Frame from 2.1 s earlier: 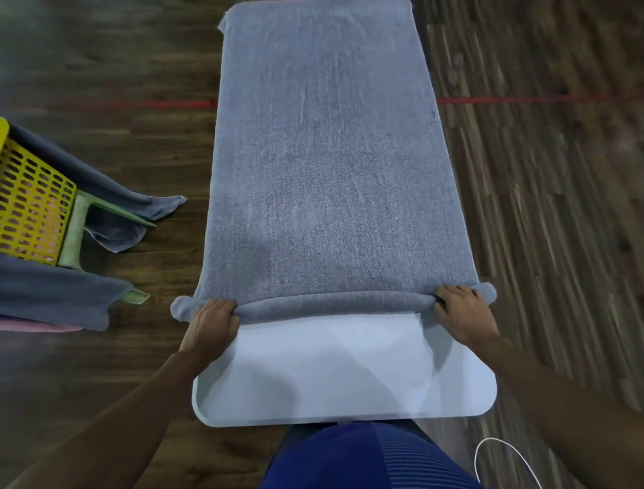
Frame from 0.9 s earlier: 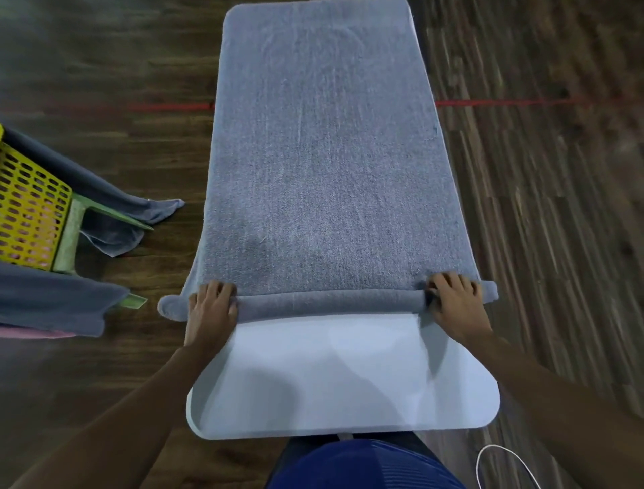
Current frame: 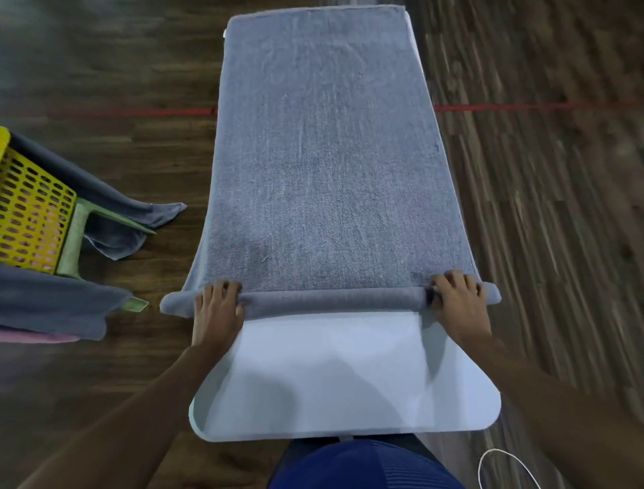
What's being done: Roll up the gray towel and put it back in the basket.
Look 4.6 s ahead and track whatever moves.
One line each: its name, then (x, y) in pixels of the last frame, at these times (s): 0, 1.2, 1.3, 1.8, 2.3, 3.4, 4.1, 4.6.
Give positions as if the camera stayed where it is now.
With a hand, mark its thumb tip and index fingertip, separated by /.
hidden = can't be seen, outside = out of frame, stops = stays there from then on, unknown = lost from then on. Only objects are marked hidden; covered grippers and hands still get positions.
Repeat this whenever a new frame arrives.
gray towel: (327, 173) (326, 170) (326, 174) (327, 176) (328, 180) (329, 209) (330, 204) (330, 203)
left hand: (237, 310)/(236, 301) (245, 308)/(244, 305) (245, 301)/(246, 296) (245, 313)/(247, 298) (245, 303)/(247, 300) (239, 317)/(237, 313) (242, 313)/(243, 310) (243, 325)/(242, 301)
right hand: (440, 303)/(436, 289) (433, 293)/(429, 284) (431, 287)/(432, 285) (435, 291)/(429, 277) (429, 288)/(430, 282) (436, 320)/(441, 314) (435, 314)/(437, 306) (433, 323)/(434, 302)

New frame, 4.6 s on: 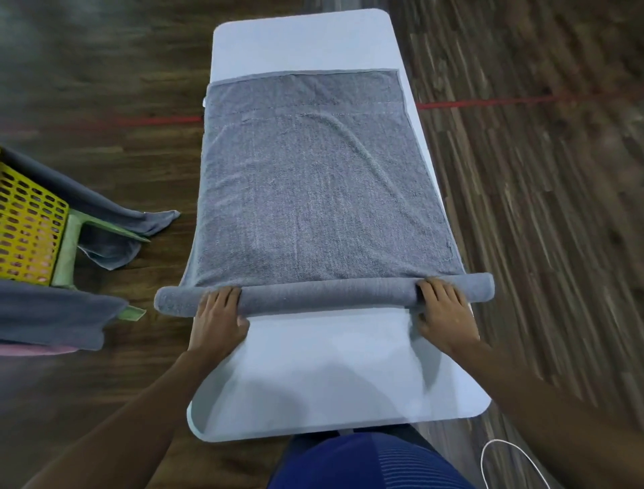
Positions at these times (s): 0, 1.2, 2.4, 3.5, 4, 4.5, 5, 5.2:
gray towel: (317, 202) (319, 215) (316, 216) (314, 222) (310, 226) (324, 240) (326, 265) (324, 266)
left hand: (237, 324)/(236, 301) (236, 333)/(238, 319) (235, 307)/(236, 298) (237, 324)/(235, 307) (241, 318)/(234, 297) (247, 311)/(251, 289) (247, 321)/(241, 308) (237, 342)/(239, 317)
right hand: (423, 314)/(423, 293) (425, 302)/(430, 292) (427, 279)/(421, 269) (421, 277)/(415, 264) (418, 282)/(406, 252) (422, 293)/(425, 281) (417, 334)/(427, 307) (431, 330)/(426, 307)

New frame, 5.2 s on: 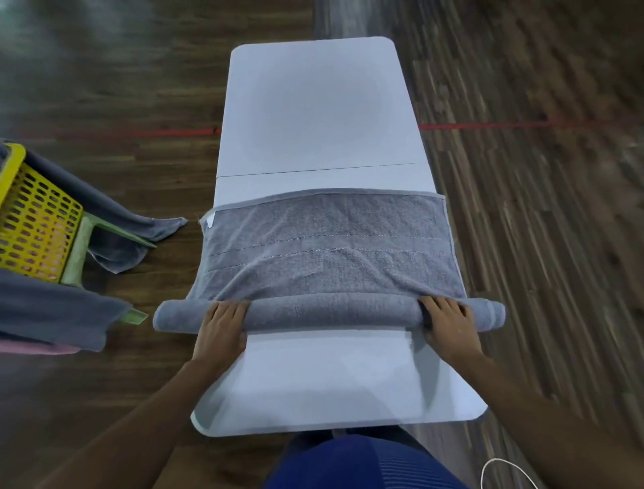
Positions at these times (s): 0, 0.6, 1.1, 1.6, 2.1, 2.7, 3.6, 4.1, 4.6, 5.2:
gray towel: (328, 267) (330, 269) (327, 272) (329, 282) (325, 277) (325, 251) (330, 257) (322, 259) (310, 255) (30, 392)
left hand: (242, 337)/(244, 313) (242, 341)/(243, 306) (245, 301)/(244, 289) (255, 302)/(249, 302) (248, 316)/(251, 288) (255, 270)/(247, 245) (319, 260)/(319, 260) (268, 294)/(255, 274) (263, 300)/(251, 280) outside
right hand: (429, 331)/(425, 310) (420, 319)/(413, 292) (415, 280)/(418, 278) (411, 296)/(408, 285) (405, 297)/(405, 274) (389, 262)/(389, 237) (321, 245)/(358, 242) (305, 267)/(354, 240) (303, 264)/(332, 235) (0, 406)/(54, 353)

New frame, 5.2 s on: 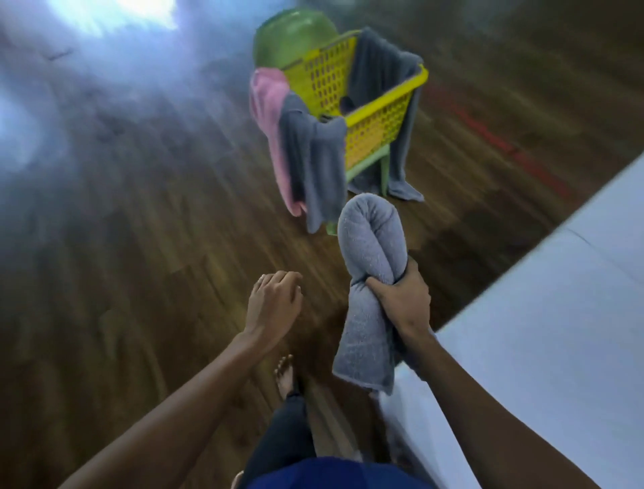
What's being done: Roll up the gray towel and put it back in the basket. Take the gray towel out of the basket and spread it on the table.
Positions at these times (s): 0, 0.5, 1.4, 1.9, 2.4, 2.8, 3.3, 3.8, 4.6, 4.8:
gray towel: (370, 277) (274, 144) (351, 42) (359, 111) (356, 107) (343, 70) stops
left hand: (295, 289)/(299, 281) (232, 144)/(237, 145) (319, 47)/(327, 45) (312, 64)/(326, 57) (309, 68)/(324, 64) (288, 76)/(294, 85) (285, 92)/(297, 98) (302, 92)/(307, 103) (300, 91)/(302, 98) (308, 95)/(305, 97)
right hand: (362, 273)/(391, 262) (274, 143)/(300, 144) (349, 46)/(370, 59) (355, 113)/(372, 132) (354, 112)/(377, 126) (311, 98)/(313, 103) (293, 109)/(295, 112) (294, 99)/(292, 95) (299, 91)/(300, 95) (293, 95)/(296, 97)

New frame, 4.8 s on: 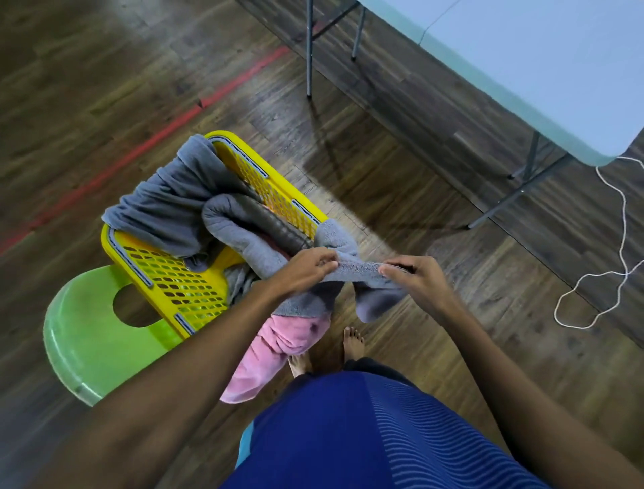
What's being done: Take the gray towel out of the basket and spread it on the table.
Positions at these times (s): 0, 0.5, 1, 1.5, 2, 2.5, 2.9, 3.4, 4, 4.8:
gray towel: (342, 277) (327, 281) (342, 283) (333, 273) (347, 275) (345, 276) (343, 275) (338, 273) (340, 280) (336, 270)
left hand: (337, 263)/(334, 269) (359, 258)/(357, 263) (326, 266)/(326, 265) (332, 279)/(339, 274) (299, 236)/(305, 241) (323, 265)/(324, 263) (347, 253)/(339, 254) (354, 241)/(345, 252) (369, 232)/(364, 242) (332, 223)/(318, 234)
right hand: (381, 269)/(376, 267) (379, 257)/(381, 264) (401, 261)/(403, 258) (360, 262)/(361, 267) (417, 240)/(413, 247) (402, 256)/(399, 264) (410, 251)/(409, 239) (396, 228)/(397, 235) (398, 243)/(390, 224) (414, 232)/(412, 234)

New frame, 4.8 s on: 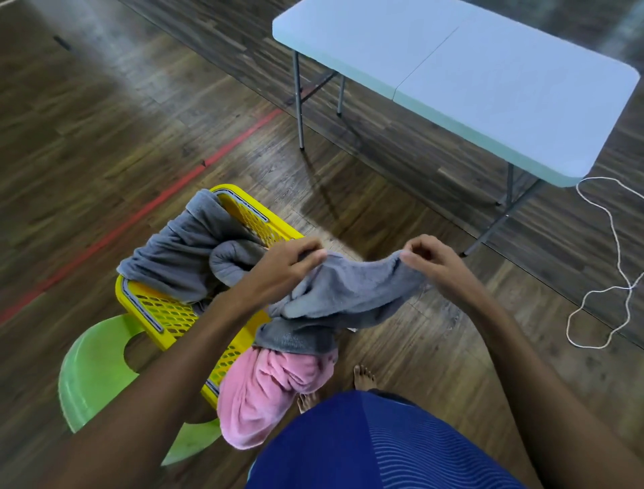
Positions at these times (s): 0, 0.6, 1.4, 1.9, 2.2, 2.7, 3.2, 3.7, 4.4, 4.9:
gray towel: (337, 300) (339, 286) (340, 278) (336, 278) (352, 259) (349, 273) (352, 272) (359, 267) (360, 261) (394, 217)
left hand: (327, 253)/(316, 264) (331, 235)/(328, 242) (367, 212)/(364, 200) (367, 182)/(375, 185) (347, 209)/(344, 226) (376, 187)/(376, 200) (360, 200)/(361, 213) (376, 199)/(370, 216) (386, 178)/(372, 196) (383, 96)/(360, 130)
right hand: (401, 256)/(400, 258) (402, 236)/(412, 253) (390, 191)/(382, 192) (378, 172)/(372, 178) (490, 117)/(480, 122) (380, 184)/(380, 193) (412, 180)/(405, 188) (424, 174)/(428, 184) (410, 181)/(406, 183) (506, 78)/(498, 95)

